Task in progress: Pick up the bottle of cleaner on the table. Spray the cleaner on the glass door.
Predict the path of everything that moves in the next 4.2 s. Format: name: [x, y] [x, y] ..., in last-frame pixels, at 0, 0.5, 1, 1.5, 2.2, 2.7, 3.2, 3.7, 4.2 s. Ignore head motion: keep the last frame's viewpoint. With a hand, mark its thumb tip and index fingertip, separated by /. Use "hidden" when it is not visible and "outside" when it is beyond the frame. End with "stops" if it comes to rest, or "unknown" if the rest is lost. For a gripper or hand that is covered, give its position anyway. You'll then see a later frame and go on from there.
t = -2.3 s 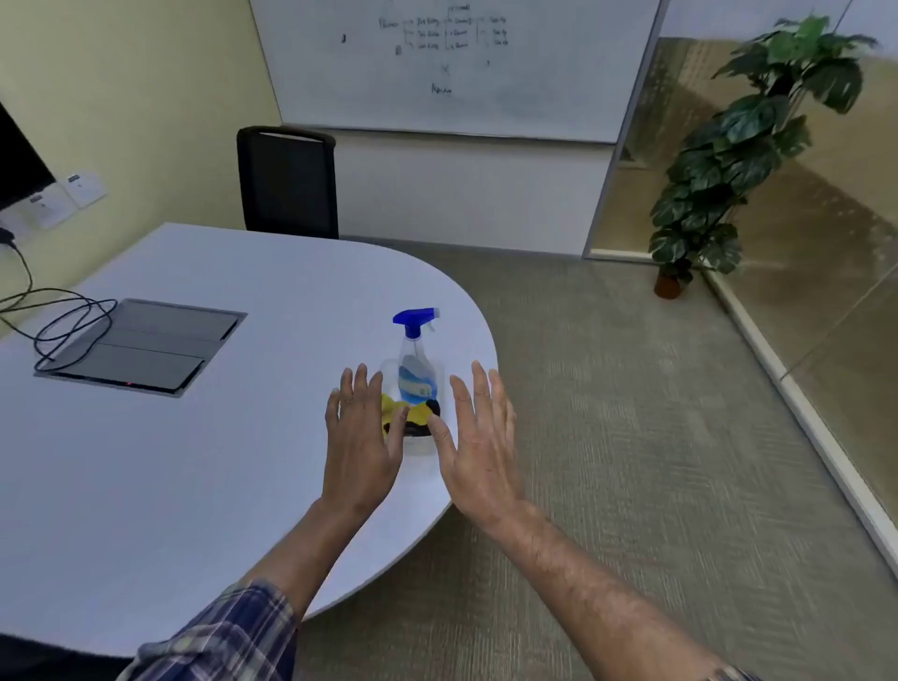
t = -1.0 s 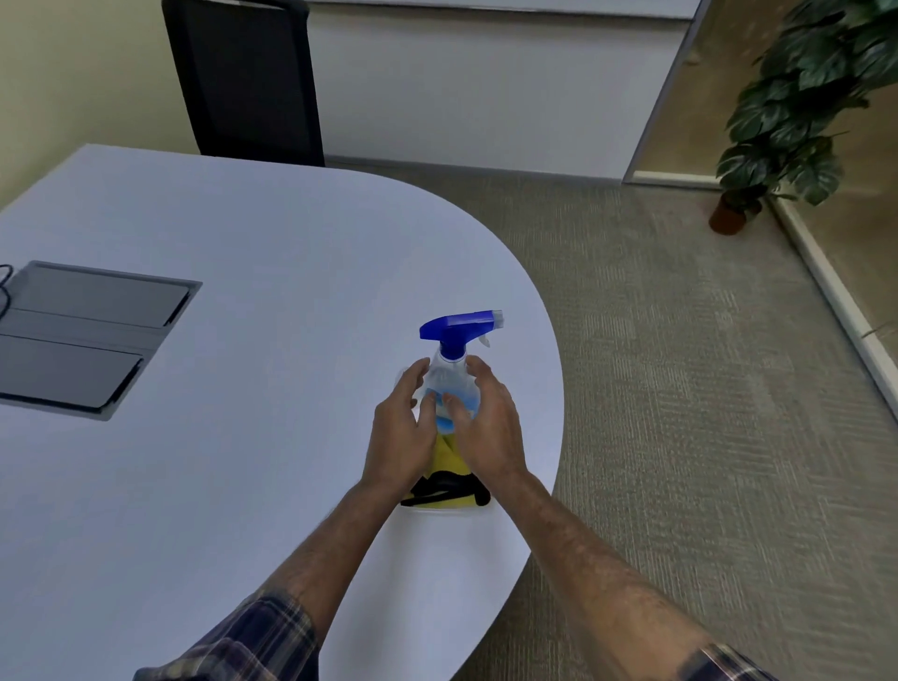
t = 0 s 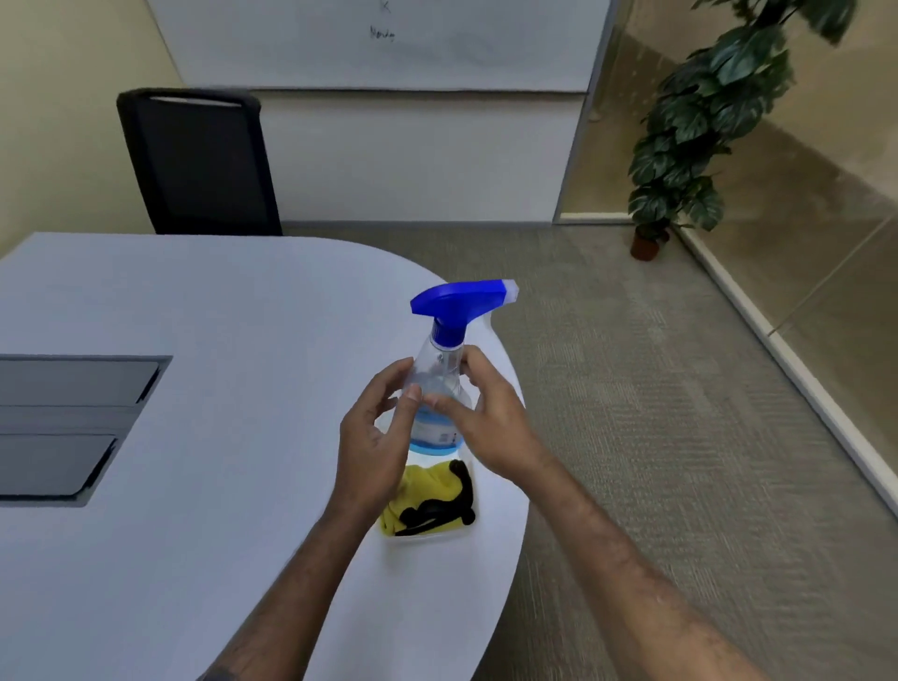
spray bottle with blue trigger: [441, 374] [837, 394] hidden hidden hidden hidden hidden hidden hidden
left hand: [408, 388]/[410, 360] [871, 485]/outside unknown
right hand: [427, 388]/[436, 362] [897, 452]/[896, 376] unknown

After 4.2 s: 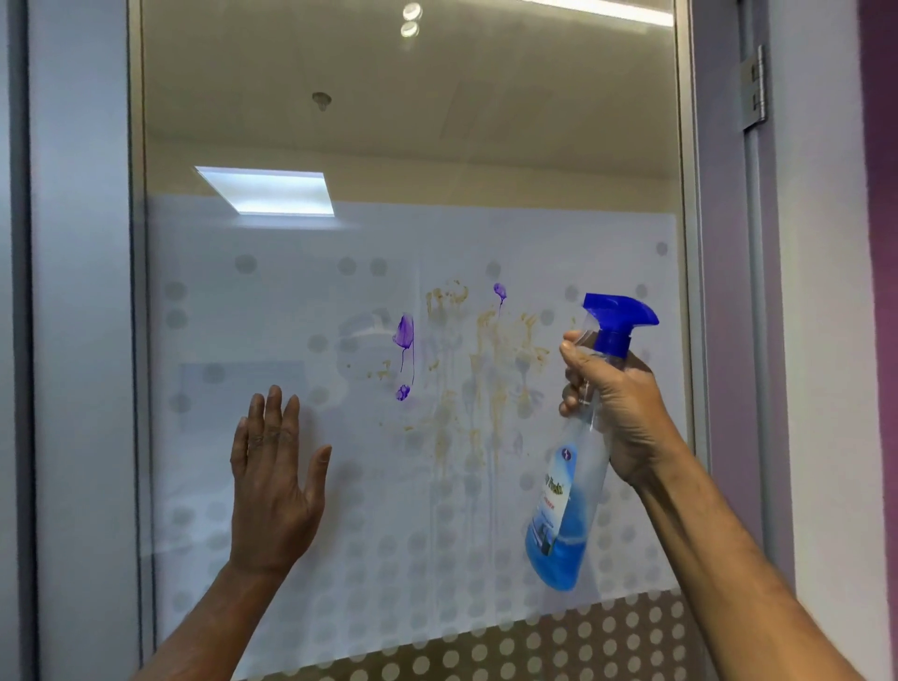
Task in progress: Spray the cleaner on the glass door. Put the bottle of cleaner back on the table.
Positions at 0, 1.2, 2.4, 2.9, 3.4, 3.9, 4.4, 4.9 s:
spray bottle with blue trigger: [584, 445] [484, 518] [639, 469] [533, 576] outside hidden hidden hidden
left hand: [321, 442]/[284, 397] [322, 440]/[284, 396] [321, 442]/[281, 397] [320, 452]/[288, 402] outside unknown
right hand: [564, 348]/[565, 340] [430, 421]/[434, 415] [613, 382]/[625, 376] [502, 462]/[505, 445] [396, 605]/[427, 555] unknown

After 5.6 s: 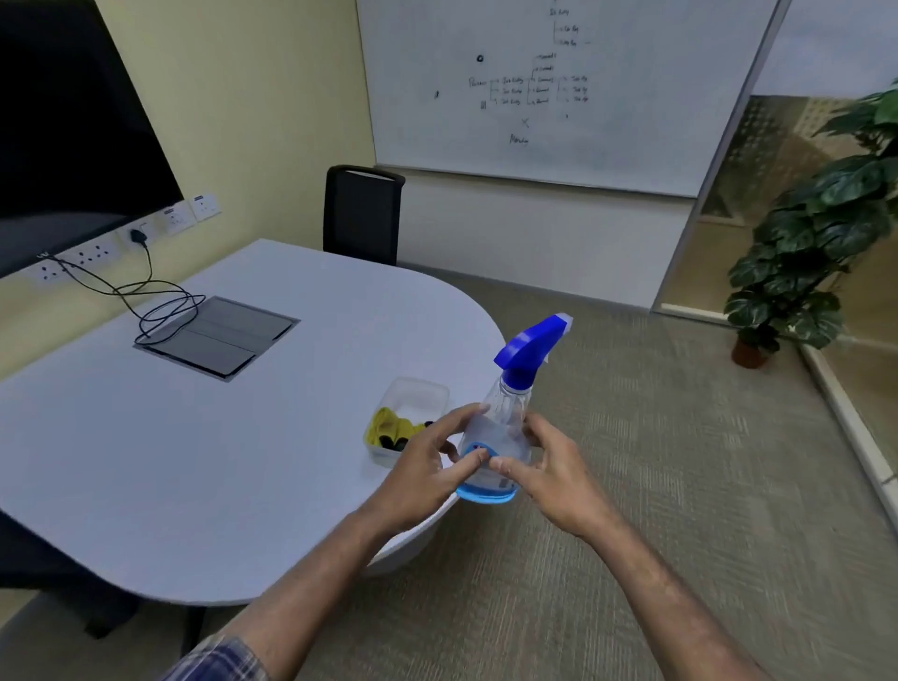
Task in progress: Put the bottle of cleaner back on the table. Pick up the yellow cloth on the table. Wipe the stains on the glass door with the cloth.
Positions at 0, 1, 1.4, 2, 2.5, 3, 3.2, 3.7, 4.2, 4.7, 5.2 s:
spray bottle with blue trigger: [505, 414] [440, 324] [432, 341] [430, 348] [431, 348] [431, 348] [431, 348] [431, 348] [431, 348] hidden hidden
yellow cloth with black trim: [396, 431] [396, 431] [396, 431] [396, 431] [396, 426] [389, 401] [387, 387] [420, 371] [699, 470] hidden hidden
left hand: [486, 446]/[486, 401] [403, 349]/[408, 334] [401, 366]/[404, 350] [400, 404]/[393, 394] [393, 415]/[385, 410] [380, 397]/[381, 391] [373, 379]/[373, 382] [400, 353]/[405, 354] [649, 403]/[658, 407] unknown
right hand: [492, 457]/[499, 416] [435, 343]/[442, 324] [427, 357]/[437, 343] [428, 367]/[441, 351] [410, 432]/[413, 407] [417, 412]/[418, 408] [418, 399]/[418, 394] [451, 372]/[466, 369] [766, 486]/[766, 490] unknown

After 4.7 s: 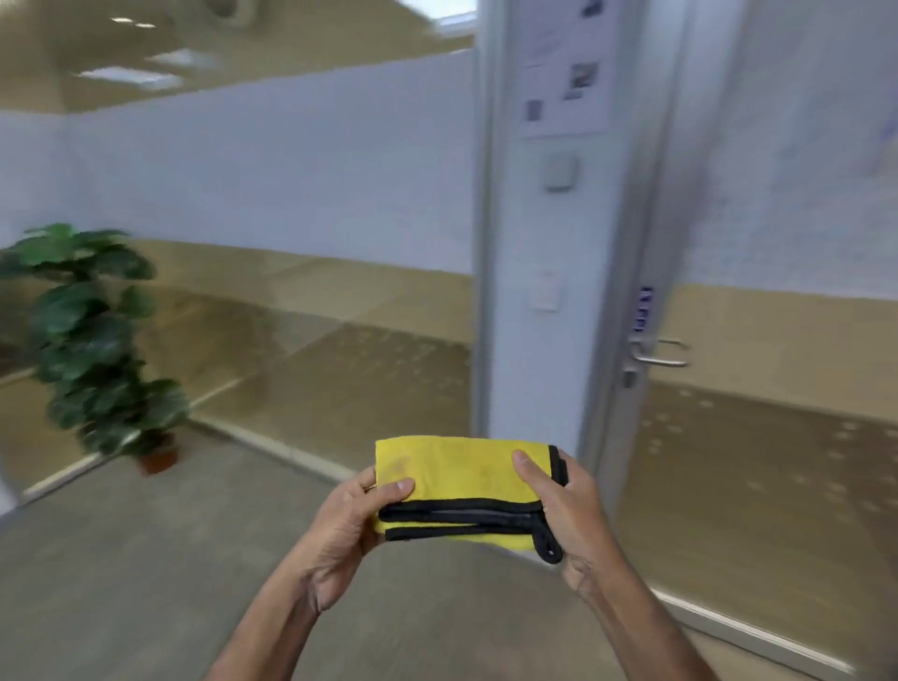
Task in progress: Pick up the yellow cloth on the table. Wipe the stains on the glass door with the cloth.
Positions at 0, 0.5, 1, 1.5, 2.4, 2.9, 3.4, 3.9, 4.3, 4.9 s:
yellow cloth with black trim: [466, 490] [721, 385] [859, 313] [895, 291] outside outside outside outside outside outside
left hand: [413, 490]/[423, 478] [703, 350]/[703, 348] [852, 277]/[854, 294] [870, 267]/[881, 260] outside outside outside [819, 144]/[812, 114] [813, 142]/[798, 110] [812, 140]/[801, 111]
right hand: [512, 458]/[519, 477] [769, 388]/[777, 373] [857, 318]/[880, 291] outside outside outside outside outside outside outside

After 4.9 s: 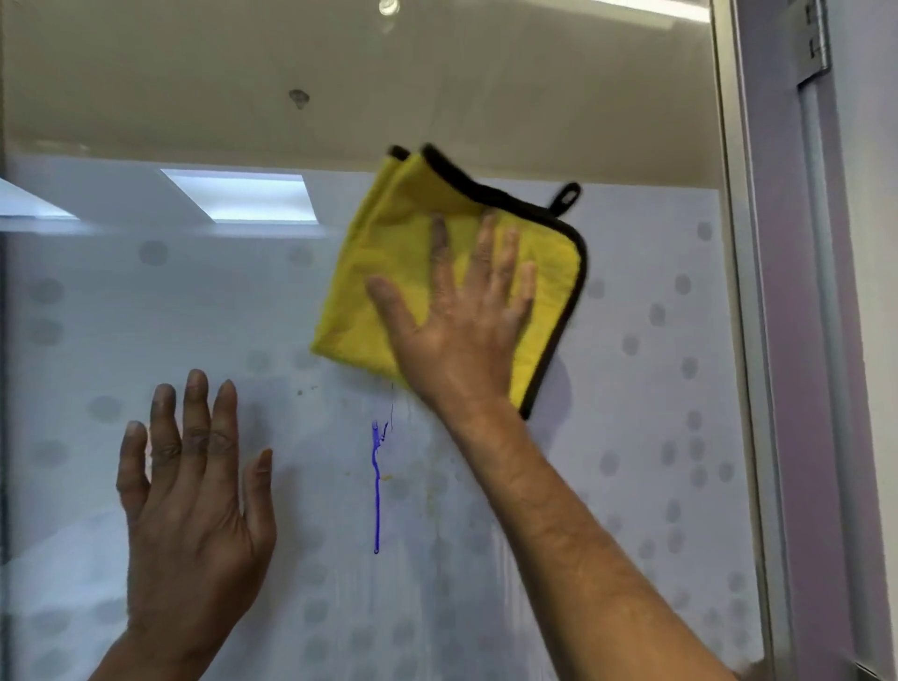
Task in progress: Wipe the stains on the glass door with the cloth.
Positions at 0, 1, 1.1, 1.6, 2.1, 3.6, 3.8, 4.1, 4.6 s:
yellow cloth with black trim: [449, 281] [602, 461] [565, 423] [376, 637] [627, 598] [300, 518] [350, 551] [430, 560] [630, 448]
left hand: [250, 451]/[212, 387] [232, 454]/[185, 396] [234, 453]/[187, 395] [206, 468]/[186, 413] [226, 493]/[189, 437] unknown
right hand: [380, 281]/[443, 223] [534, 437]/[601, 404] [492, 404]/[555, 368] [282, 673]/[343, 564] [564, 560]/[630, 540] [222, 601]/[230, 484] [279, 619]/[296, 509] [353, 594]/[390, 500] [563, 432]/[627, 399]

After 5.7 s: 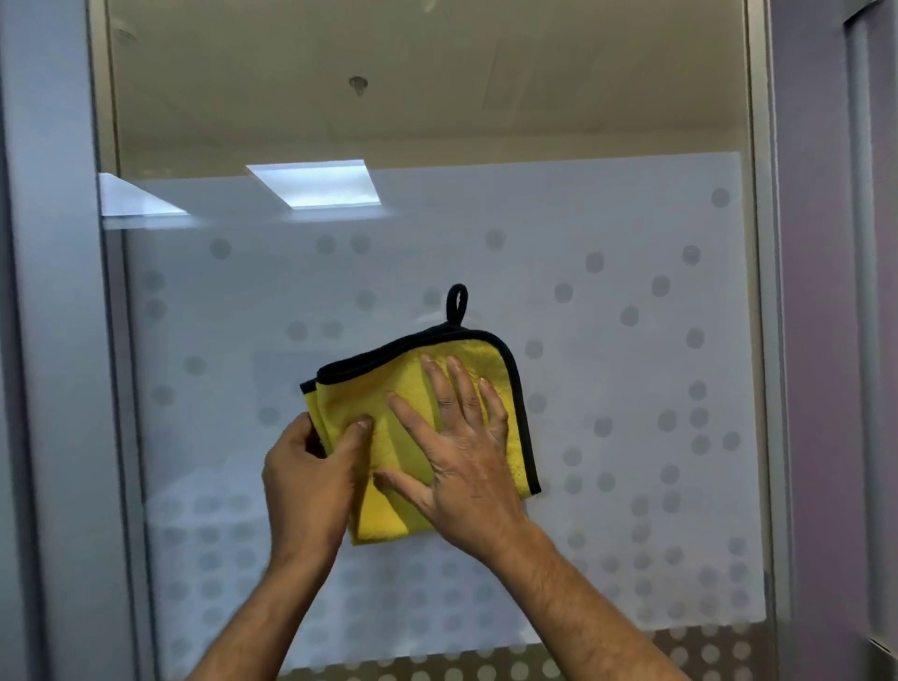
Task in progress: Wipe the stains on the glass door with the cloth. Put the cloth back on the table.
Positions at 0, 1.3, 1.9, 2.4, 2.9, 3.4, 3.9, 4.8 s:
right hand: [380, 461]/[397, 391] outside unknown

